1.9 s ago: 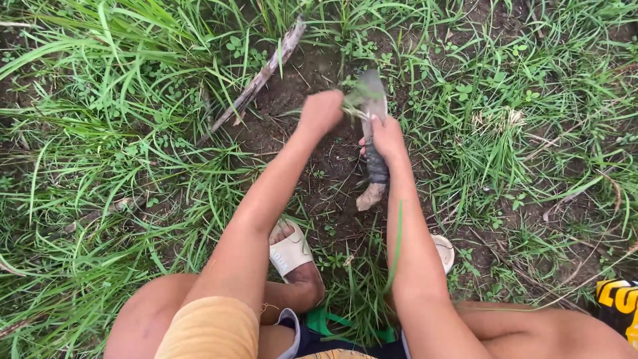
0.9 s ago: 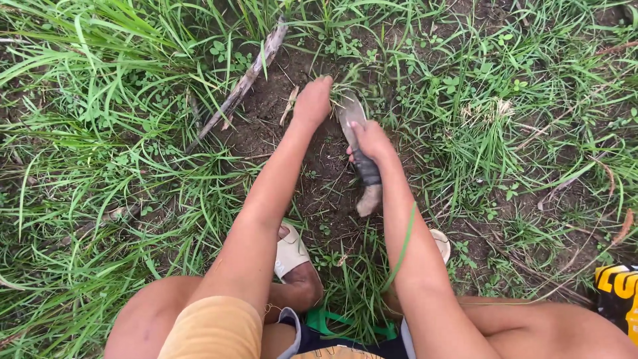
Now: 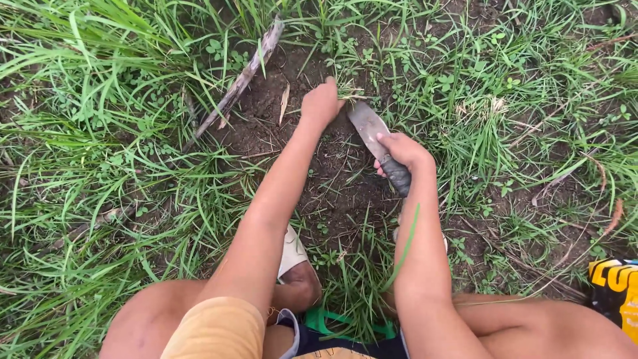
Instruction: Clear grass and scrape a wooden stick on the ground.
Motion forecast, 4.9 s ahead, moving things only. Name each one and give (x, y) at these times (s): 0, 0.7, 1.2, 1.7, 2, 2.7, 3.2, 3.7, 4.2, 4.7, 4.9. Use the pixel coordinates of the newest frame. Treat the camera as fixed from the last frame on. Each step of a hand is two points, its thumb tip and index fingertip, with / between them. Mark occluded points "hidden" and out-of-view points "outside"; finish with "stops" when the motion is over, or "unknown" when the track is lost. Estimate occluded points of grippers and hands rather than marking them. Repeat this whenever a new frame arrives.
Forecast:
machete with black-wrapped handle: (385, 157) (380, 136) (398, 148) (366, 138) (381, 132) (406, 151) (401, 151) (412, 152) (403, 149) (386, 150) (363, 149)
bunch of pulled grass with pale roots: (345, 94) (306, 64) (371, 86) (371, 73) (321, 77) (355, 127) (310, 91) (390, 128) (391, 110) (350, 107) (302, 115)
left hand: (342, 100)/(331, 90) (309, 72)/(308, 67) (358, 81)/(359, 76) (357, 80)/(358, 75) (328, 82)/(323, 79) (359, 141)/(350, 130) (314, 101)/(313, 101) (378, 132)/(384, 125) (378, 100)/(376, 91) (337, 112)/(339, 104) (292, 125)/(290, 121)
right hand: (377, 135)/(374, 148) (384, 112)/(374, 120) (401, 117)/(391, 130) (365, 110)/(366, 117) (382, 108)/(375, 116) (405, 128)/(398, 140) (408, 128)/(398, 136) (421, 128)/(409, 137) (409, 126)/(398, 134) (390, 124)/(382, 136) (356, 129)/(352, 140)

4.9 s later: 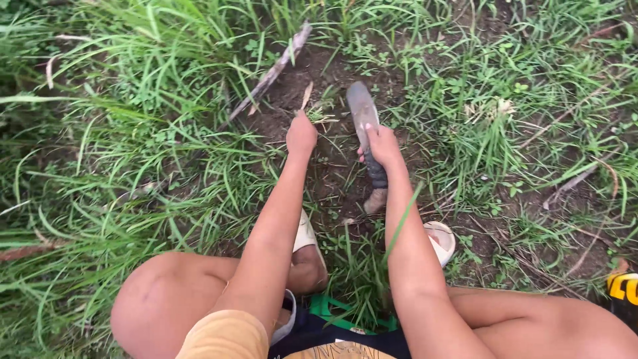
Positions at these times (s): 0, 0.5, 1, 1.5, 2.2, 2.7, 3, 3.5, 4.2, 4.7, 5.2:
machete with black-wrapped handle: (371, 146) (351, 152) (361, 148) (353, 158) (348, 170) (360, 169) (363, 167) (372, 160) (381, 168) (382, 173) (348, 178)
bunch of pulled grass with pale roots: (316, 114) (284, 134) (324, 157) (310, 120) (321, 164) (317, 140) (340, 80) (327, 120) (342, 132) (345, 130) (308, 121)
left hand: (307, 122)/(305, 119) (279, 147)/(266, 132) (323, 164)/(312, 160) (312, 129)/(308, 131) (314, 180)/(311, 174) (326, 151)/(330, 145) (345, 93)/(340, 94) (330, 134)/(323, 131) (340, 146)/(337, 139) (339, 144)/(343, 139) (299, 133)/(298, 127)
right hand: (364, 126)/(361, 138) (346, 135)/(342, 145) (355, 125)/(353, 139) (346, 138)/(347, 152) (338, 149)/(340, 161) (351, 148)/(350, 160) (358, 145)/(356, 158) (367, 141)/(364, 147) (376, 148)/(372, 154) (378, 155)/(374, 160) (337, 158)/(339, 168)

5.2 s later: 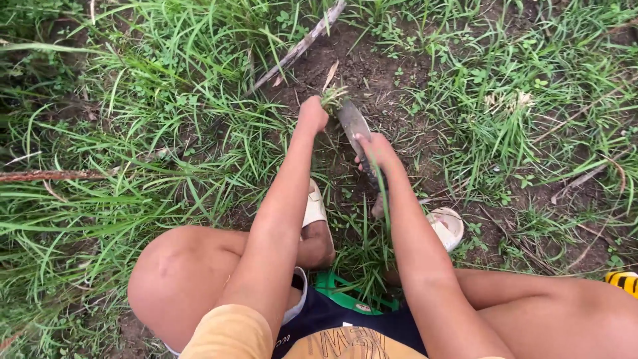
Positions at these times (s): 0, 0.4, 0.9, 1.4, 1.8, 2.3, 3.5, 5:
machete with black-wrapped handle: (366, 157) (349, 157) (342, 164) (343, 145) (346, 147) (349, 149) (320, 139) (311, 165)
bunch of pulled grass with pale roots: (331, 99) (298, 124) (301, 131) (301, 84) (286, 73) (316, 101) (292, 98) (276, 117)
left hand: (321, 110)/(321, 104) (298, 128)/(296, 130) (298, 138)/(294, 138) (299, 100)/(294, 98) (291, 90)/(282, 91) (312, 122)/(311, 118) (277, 106)/(276, 108) (273, 130)/(271, 129)
right hand: (357, 136)/(357, 146) (334, 138)/(337, 148) (325, 145)/(330, 157) (333, 121)/(335, 135) (335, 124)/(337, 139) (339, 127)/(338, 128) (310, 120)/(311, 124) (294, 145)/(297, 156)

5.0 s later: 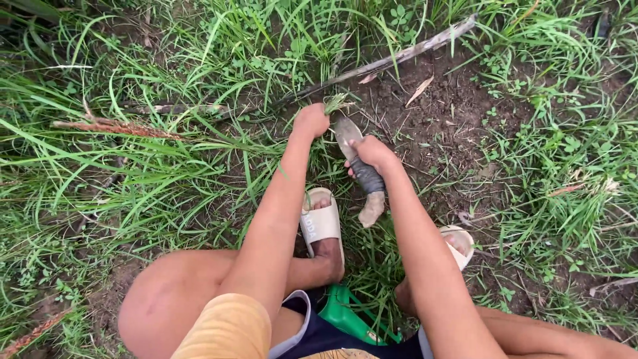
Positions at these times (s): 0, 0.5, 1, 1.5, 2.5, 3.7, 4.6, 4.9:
machete with black-wrapped handle: (361, 168) (342, 168) (352, 178) (355, 176) (382, 168) (402, 174) (406, 176) (416, 173)
bunch of pulled grass with pale roots: (333, 104) (322, 105) (302, 90) (323, 109) (332, 119) (364, 104) (379, 131) (349, 101)
left hand: (326, 117)/(323, 114) (320, 118)/(315, 120) (309, 96)/(299, 101) (322, 120)/(314, 123) (332, 135)/(320, 130) (366, 115)/(363, 117) (387, 144)/(389, 144) (358, 118)/(358, 116)
right hand: (350, 142)/(349, 153) (339, 154)/(342, 152) (348, 156)/(352, 157) (342, 149)/(342, 160) (372, 144)/(375, 151) (400, 148)/(397, 156) (405, 154)/(401, 159) (415, 154)/(411, 156)

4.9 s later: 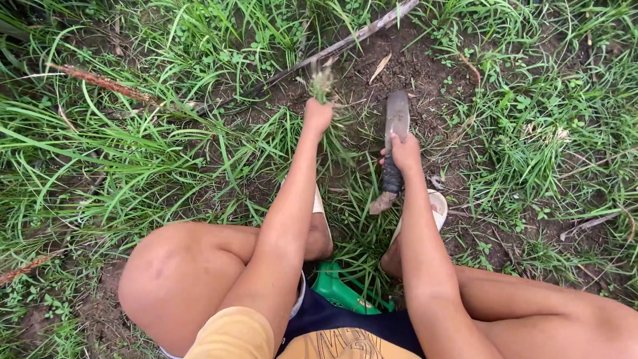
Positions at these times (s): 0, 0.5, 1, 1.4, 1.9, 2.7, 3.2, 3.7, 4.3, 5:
machete with black-wrapped handle: (395, 152) (396, 147) (553, 131) (438, 100) (376, 100) (361, 84) (357, 88) (341, 64) (324, 45) (344, 82)
long weathered wooden stick: (274, 80) (274, 80) (274, 80) (274, 80) (274, 80) (274, 80) (281, 55) (238, 28) (238, 19) (259, 39)
bunch of pulled grass with pale roots: (321, 87) (394, 132) (515, 122) (518, 121) hidden hidden hidden hidden hidden hidden
left hand: (333, 103)/(333, 101) (386, 150)/(388, 134) (383, 125)/(387, 117) (366, 110)/(369, 109) (329, 46)/(327, 28) (324, 48)/(324, 53) (332, 51)/(327, 53) (274, 14)/(275, 11) (295, 35)/(297, 31) (313, 64)/(309, 62)
right hand: (392, 133)/(389, 135) (382, 133)/(386, 130) (552, 112)/(569, 115) (440, 88)/(435, 87) (372, 80)/(370, 82) (357, 58)/(357, 61) (351, 67)/(350, 69) (335, 38)/(333, 41) (313, 14)/(312, 20) (337, 61)/(334, 63)

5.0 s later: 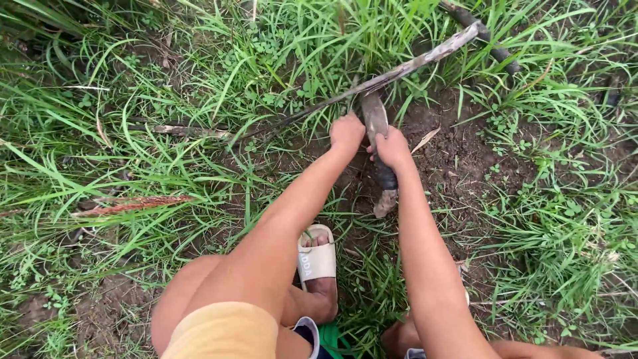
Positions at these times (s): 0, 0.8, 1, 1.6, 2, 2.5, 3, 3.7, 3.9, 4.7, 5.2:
machete with black-wrapped handle: (381, 153) (414, 156) (421, 163) (419, 163) (431, 156) (435, 166) (436, 165) (431, 174) (450, 174) (430, 168) (423, 171)
small tuft of grass: (351, 113) (396, 132) (420, 114) (428, 125) (431, 113) (430, 98) (431, 98) (419, 106) (417, 101) (425, 97) (422, 105)
left hand: (353, 123)/(349, 119) (384, 131)/(387, 127) (410, 122)/(411, 119) (414, 128)/(416, 122) (428, 106)/(427, 104) (424, 92)/(420, 94) (422, 99)/(422, 99) (410, 110)/(411, 103) (410, 107)/(408, 106) (419, 100)/(415, 98) (417, 108)/(413, 106)
right hand: (379, 133)/(375, 133) (416, 143)/(413, 139) (429, 148)/(421, 145) (426, 140)/(418, 142) (442, 138)/(435, 139) (443, 140)/(435, 143) (443, 140)/(440, 147) (438, 151)/(433, 156) (457, 151)/(448, 156) (428, 136)/(419, 149) (431, 151)/(423, 160)

